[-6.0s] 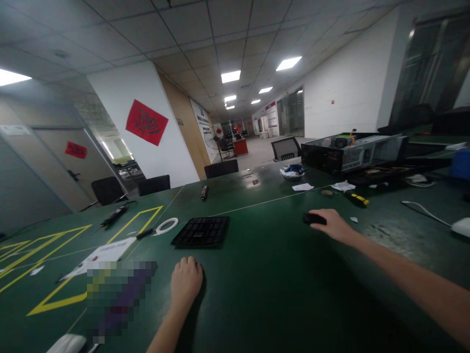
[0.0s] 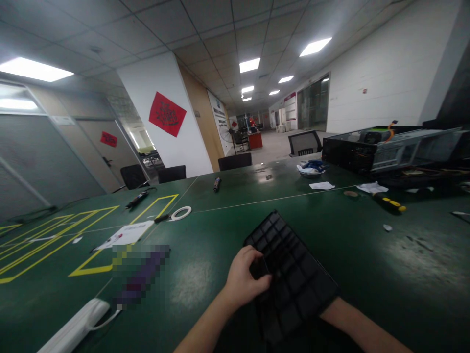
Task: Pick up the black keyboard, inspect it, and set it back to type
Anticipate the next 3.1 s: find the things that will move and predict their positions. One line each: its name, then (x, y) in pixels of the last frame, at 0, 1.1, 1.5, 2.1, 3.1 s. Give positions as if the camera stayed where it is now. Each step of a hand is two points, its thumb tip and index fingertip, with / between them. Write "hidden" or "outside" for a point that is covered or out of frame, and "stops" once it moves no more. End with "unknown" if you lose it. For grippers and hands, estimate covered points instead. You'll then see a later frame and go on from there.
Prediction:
black keyboard: (291, 275) (214, 220) stops
black computer mouse: hidden (286, 274) (349, 225) (391, 235) (317, 235)
left hand: (265, 274)/(261, 259) (212, 256)/(217, 251) (217, 252)/(212, 248) (213, 253)/(210, 258) (213, 219)/(209, 222)

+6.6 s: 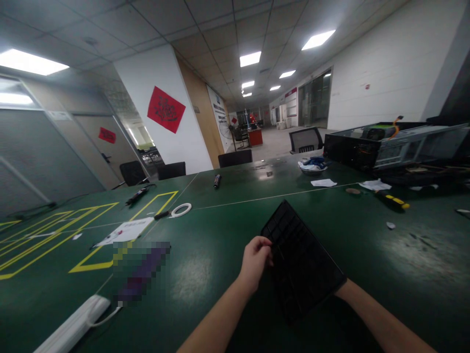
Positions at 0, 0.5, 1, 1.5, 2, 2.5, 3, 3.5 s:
black keyboard: (300, 260) (300, 259) (295, 258) (211, 222) (214, 227) (214, 227) (214, 227) hidden
black computer mouse: hidden hidden hidden (291, 257) (291, 257) (370, 224) (338, 226) (305, 228)
left hand: (269, 249)/(272, 248) (285, 264)/(277, 239) (279, 258)/(272, 246) (214, 224)/(206, 228) (204, 263)/(214, 259) (207, 263)/(209, 256) (205, 265)/(204, 271) unknown

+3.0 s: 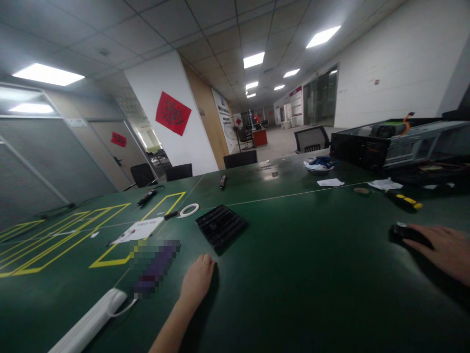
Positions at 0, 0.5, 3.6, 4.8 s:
black keyboard: (221, 227) hidden (292, 259) (273, 242)
black computer mouse: (345, 226) (311, 227) hidden hidden

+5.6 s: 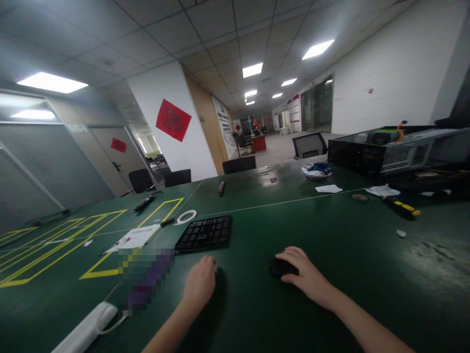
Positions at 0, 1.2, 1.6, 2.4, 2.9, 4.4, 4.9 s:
black keyboard: (205, 233) (205, 233) (205, 233) (226, 227) (285, 277) stops
black computer mouse: (283, 268) (386, 241) (285, 263) (282, 264) hidden hidden hidden
left hand: (212, 263)/(216, 263) (213, 276)/(212, 284) (206, 232)/(205, 238) (223, 232)/(219, 234) (273, 278)/(269, 262) (261, 285)/(267, 288) (263, 274)/(264, 276)
right hand: (286, 278)/(279, 257) (376, 243)/(382, 235) (284, 271)/(284, 252) (283, 273)/(282, 253) unknown

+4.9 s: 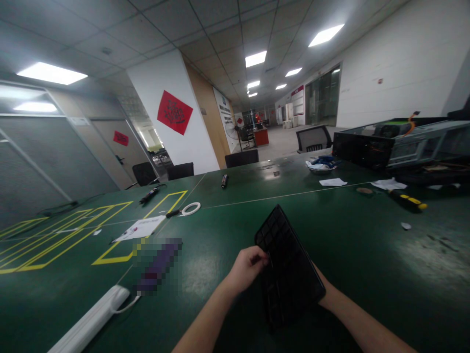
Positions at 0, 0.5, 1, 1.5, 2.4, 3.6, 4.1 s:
black keyboard: (288, 267) (287, 266) (288, 265) (287, 268) (212, 219) (212, 223) (212, 223)
black computer mouse: hidden hidden hidden hidden (279, 262) (414, 244) (314, 234)
left hand: (267, 262)/(267, 264) (267, 260)/(269, 262) (257, 250)/(259, 252) (269, 270)/(266, 255) (211, 226)/(211, 224) (221, 253)/(218, 257) (205, 237)/(209, 249)

